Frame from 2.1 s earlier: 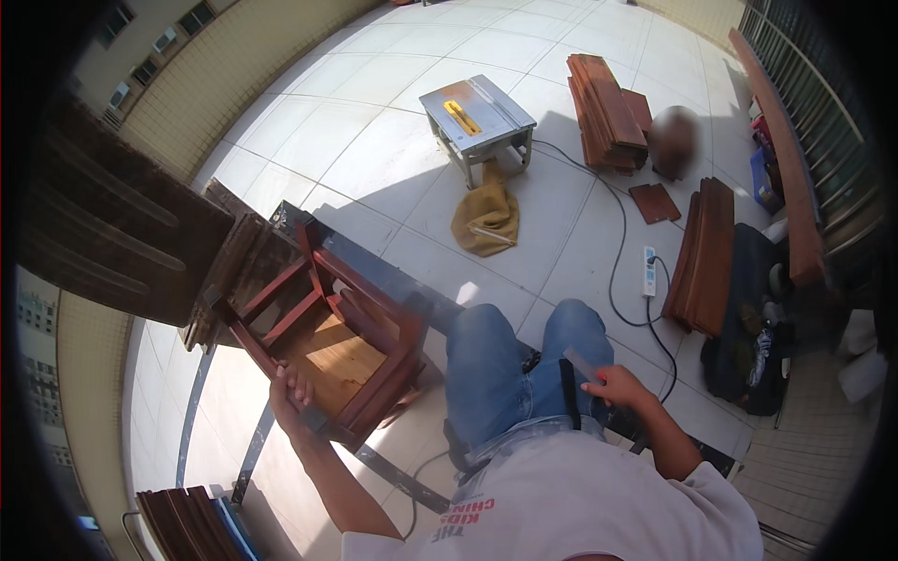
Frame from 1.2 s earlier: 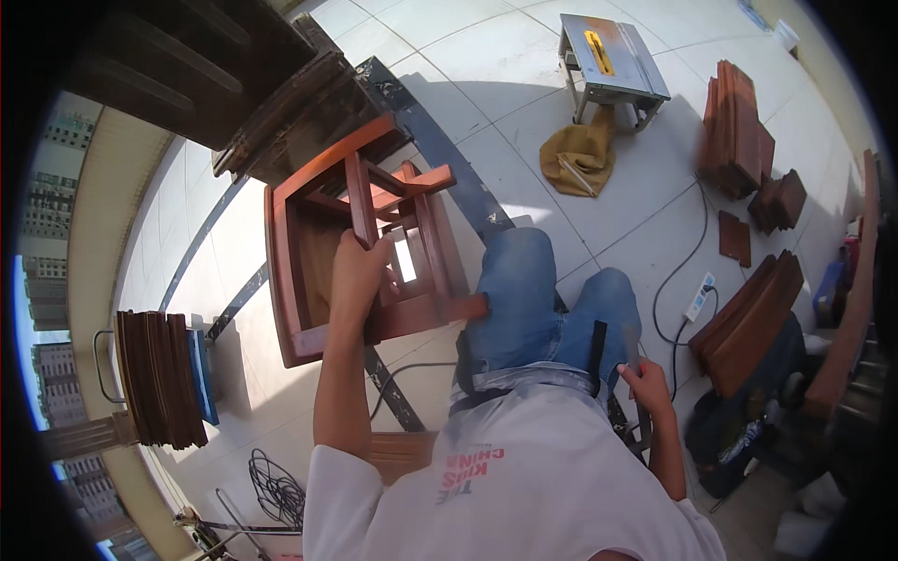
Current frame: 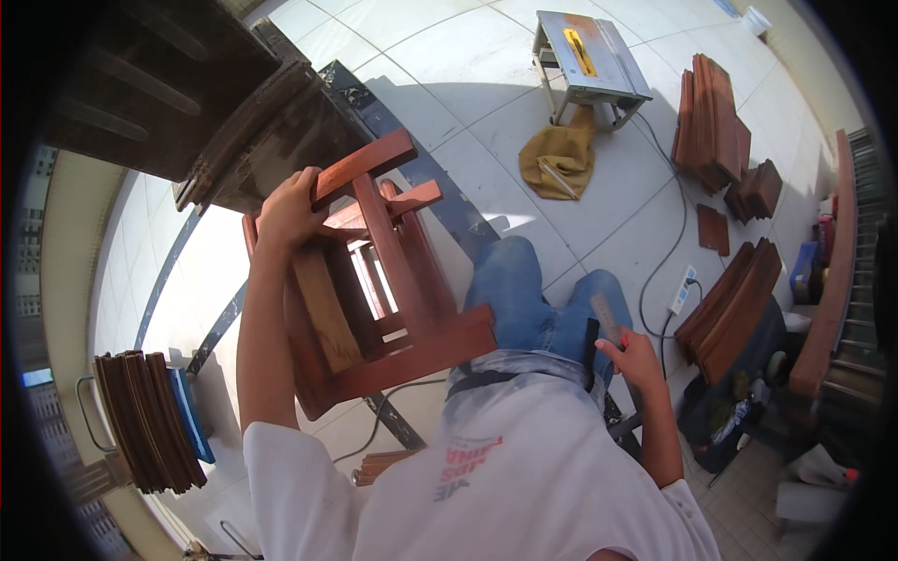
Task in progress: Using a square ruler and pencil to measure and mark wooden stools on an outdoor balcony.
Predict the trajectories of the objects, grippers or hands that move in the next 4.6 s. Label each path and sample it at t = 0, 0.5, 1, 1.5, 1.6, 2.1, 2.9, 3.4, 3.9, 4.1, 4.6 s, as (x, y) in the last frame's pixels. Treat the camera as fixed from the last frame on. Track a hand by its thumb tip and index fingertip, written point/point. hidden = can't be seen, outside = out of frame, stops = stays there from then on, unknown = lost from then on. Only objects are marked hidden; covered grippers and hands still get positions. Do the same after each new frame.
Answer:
reddish wooden stool: (358, 288) (331, 287) (305, 248) (300, 275) (298, 278) (313, 290) (326, 295) stops
metal square ruler: (606, 317) (598, 317) (604, 306) (554, 299) (542, 297) (526, 307) (507, 293) (482, 289) (479, 289) stops
red pencil: (622, 344) (611, 343) (596, 329) (580, 315) (569, 310) (550, 317) (535, 295) (509, 277) (504, 274) stops
left hand: (323, 211)/(315, 178) (263, 249)/(251, 216) (267, 269)/(251, 236) (287, 331)/(281, 301) (286, 328)/(277, 299) (329, 347)/(326, 334) (428, 376)/(426, 363) (475, 341)/(474, 315) stops
right hand: (598, 345)/(610, 349) (592, 343)/(605, 353) (600, 333)/(611, 338) (559, 325)/(579, 323) (551, 321)/(573, 318) (535, 327)/(556, 325) (519, 307)/(544, 299) (498, 291)/(521, 283) (494, 291)/(518, 276) stops

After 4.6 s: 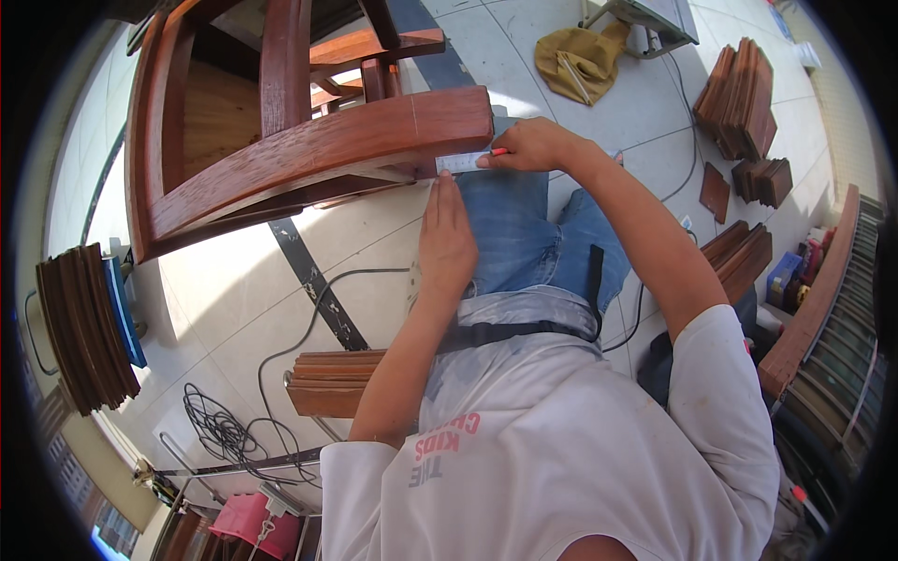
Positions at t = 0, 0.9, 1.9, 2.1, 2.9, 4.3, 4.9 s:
metal square ruler: (463, 161) (466, 162) (595, 163) (593, 161) (597, 163) (486, 165) (430, 216)
red pencil: (498, 151) (500, 151) hidden hidden hidden (513, 205) (451, 229)
left hand: (457, 217)/(452, 182) (455, 219)/(453, 181) (463, 221)/(455, 184) (463, 222)/(456, 183) (463, 222)/(455, 181) (500, 263)/(474, 221) (421, 188)/(413, 157)
right hand: (482, 165)/(514, 161) (481, 166)/(512, 162) (436, 149)/(440, 129) (428, 152)/(429, 133) (470, 118)/(467, 107) (494, 201)/(499, 180) (431, 233)/(435, 223)

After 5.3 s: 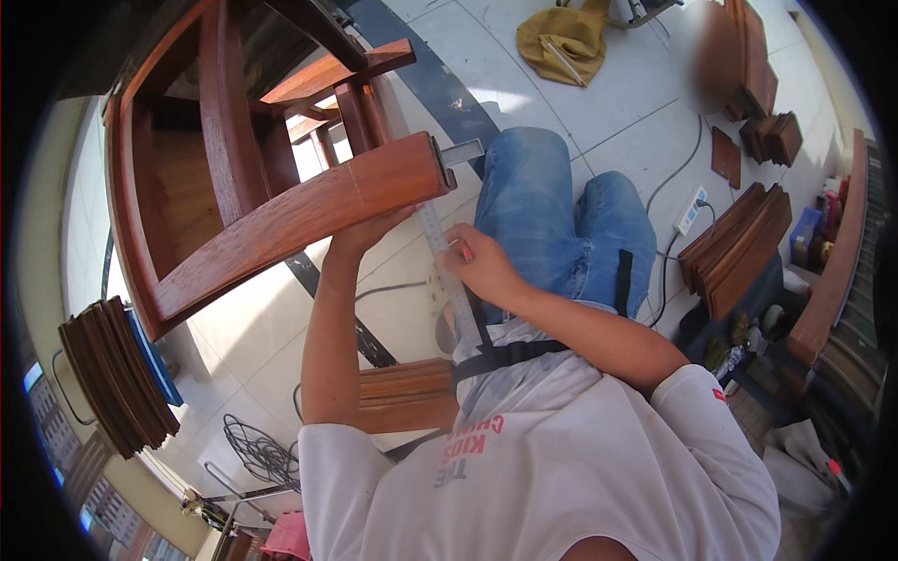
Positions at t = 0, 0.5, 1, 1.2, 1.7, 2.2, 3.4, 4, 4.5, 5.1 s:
reddish wooden stool: (241, 157) (241, 157) (241, 157) (241, 157) (241, 157) (241, 157) (243, 142) (240, 144) (264, 132) (245, 145)
metal square ruler: (435, 236) (434, 247) (435, 249) (437, 248) (436, 250) (436, 232) (557, 170) (555, 169) (548, 170) (560, 157)
red pencil: (462, 248) (481, 238) (470, 228) (464, 223) (468, 231) (458, 260) (569, 209) (568, 205) (558, 207) (567, 200)
left hand: (420, 204)/(410, 170) (415, 208)/(409, 163) (421, 209)/(416, 162) (423, 207)/(416, 160) (415, 205)/(410, 156) (423, 199)/(412, 172) (354, 228)/(327, 206) (352, 221)/(309, 185) (332, 192)/(335, 178) (147, 131)/(188, 140)
right hand: (441, 258)/(447, 243) (461, 237)/(462, 229) (452, 219)/(453, 202) (444, 213)/(449, 199) (450, 222)/(460, 216) (436, 268)/(448, 246) (541, 205)/(548, 195) (541, 201)/(547, 192) (532, 205)/(539, 194) (542, 193)/(547, 187)

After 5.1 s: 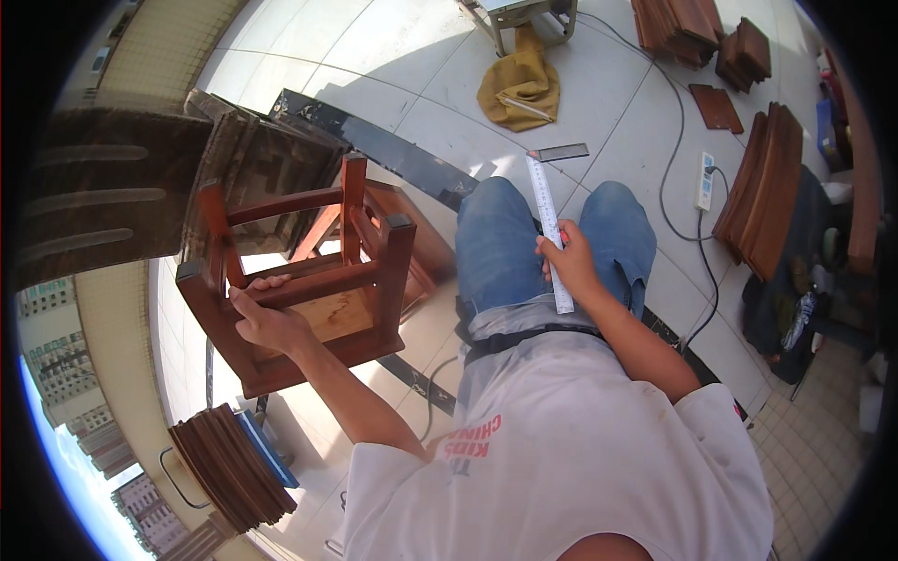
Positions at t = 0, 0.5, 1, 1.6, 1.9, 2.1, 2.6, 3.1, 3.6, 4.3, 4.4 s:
reddish wooden stool: (299, 283) (284, 307) (302, 298) (318, 258) (316, 261) (322, 270) stops
metal square ruler: (543, 203) (495, 182) (443, 213) (450, 223) (459, 220) (468, 216) (458, 240) (448, 267) (449, 279) (460, 285) (457, 284)
red pencil: (564, 237) (524, 219) (471, 235) (475, 247) (485, 246) (496, 244) (500, 268) (486, 295) (490, 296) stops
left hand: (230, 288)/(259, 288) (211, 310)/(233, 315) (247, 221)/(267, 238) (286, 176)/(292, 191) (283, 181)/(289, 202) (269, 212)/(277, 222) (439, 325)/(435, 320) (380, 299)/(381, 300) (397, 264)/(390, 259) (435, 259)/(433, 234) (430, 260)/(428, 234)
right hand: (538, 241)/(545, 233) (491, 230)/(504, 214) (449, 250)/(462, 229) (454, 256)/(468, 246) (463, 254)/(474, 242) (474, 253)/(485, 242) (479, 274)/(486, 268) (469, 298)/(478, 288) (467, 312)/(477, 299) (481, 310)/(487, 300) (480, 310)/(486, 299)

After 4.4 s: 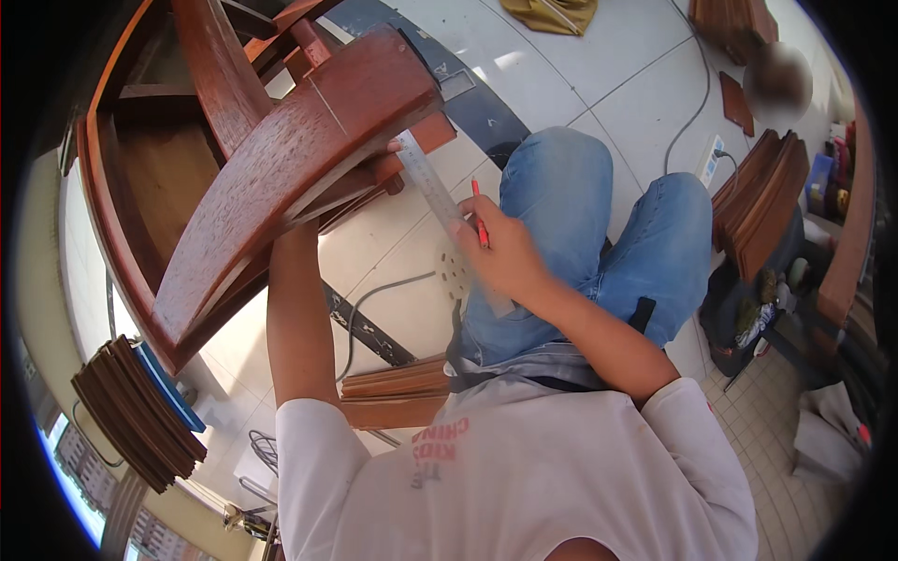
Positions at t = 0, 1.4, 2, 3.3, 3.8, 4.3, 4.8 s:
reddish wooden stool: (234, 147) (234, 147) (234, 147) (232, 138) (236, 128) (235, 123) (241, 133)
metal square ruler: (431, 187) (454, 209) (452, 210) (475, 80) (488, 85) (471, 100) (464, 85)
red pencil: (478, 216) (470, 185) (458, 159) (522, 142) (539, 145) (524, 151) (512, 135)
left hand: (398, 146)/(401, 110) (384, 159)/(395, 119) (385, 156)/(394, 115) (345, 117)/(349, 103) (348, 116)/(345, 97) (352, 108)/(352, 91) (335, 112)/(339, 99)
right hand: (458, 229)/(464, 215) (460, 184)/(458, 168) (454, 162)/(457, 151) (492, 173)/(506, 131) (511, 177)/(526, 132) (500, 185)/(509, 143) (484, 168)/(495, 130)

